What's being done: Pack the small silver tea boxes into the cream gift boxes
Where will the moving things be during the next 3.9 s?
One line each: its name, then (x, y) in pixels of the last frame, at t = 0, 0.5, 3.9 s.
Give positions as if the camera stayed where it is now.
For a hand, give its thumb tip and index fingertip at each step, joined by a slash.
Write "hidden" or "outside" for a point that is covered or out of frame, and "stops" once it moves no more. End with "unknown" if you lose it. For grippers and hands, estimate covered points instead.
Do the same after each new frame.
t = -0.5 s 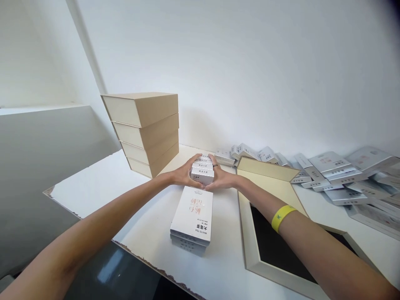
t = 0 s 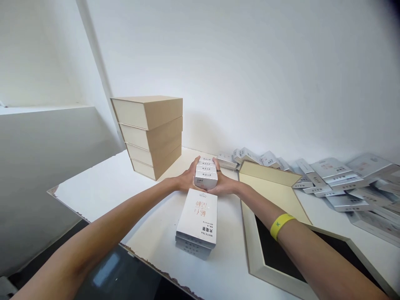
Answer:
pair of silver tea boxes: (205, 163) (206, 141) (230, 183)

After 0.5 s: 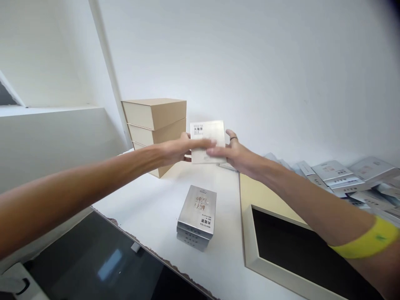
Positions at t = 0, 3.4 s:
pair of silver tea boxes: (208, 142) (226, 178)
right hand: (206, 152)/(220, 130) (226, 164)/(215, 164)

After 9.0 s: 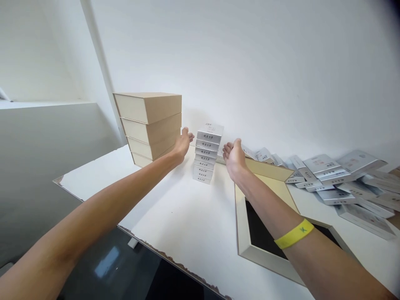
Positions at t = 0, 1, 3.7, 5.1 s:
pair of silver tea boxes: (209, 136) (211, 137) (229, 133) (295, 250)
left hand: (189, 128)/(195, 135) (191, 126)/(203, 133) (255, 130)/(236, 115) (285, 289)/(301, 238)
right hand: (236, 137)/(223, 141) (234, 129)/(208, 140) (376, 182)/(315, 177) (351, 221)/(341, 215)

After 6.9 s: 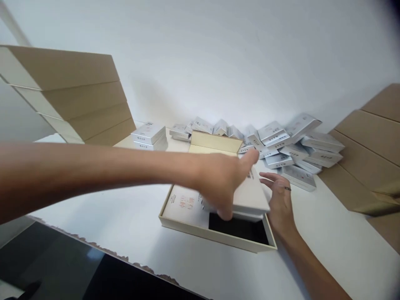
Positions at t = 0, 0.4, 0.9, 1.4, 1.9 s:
pair of silver tea boxes: (244, 193) (260, 213) (261, 200) (243, 224) (240, 227)
left hand: (227, 210)/(247, 163) (244, 230)/(266, 189) (258, 226)/(256, 176) (243, 261)/(249, 215) (285, 274)/(268, 211)

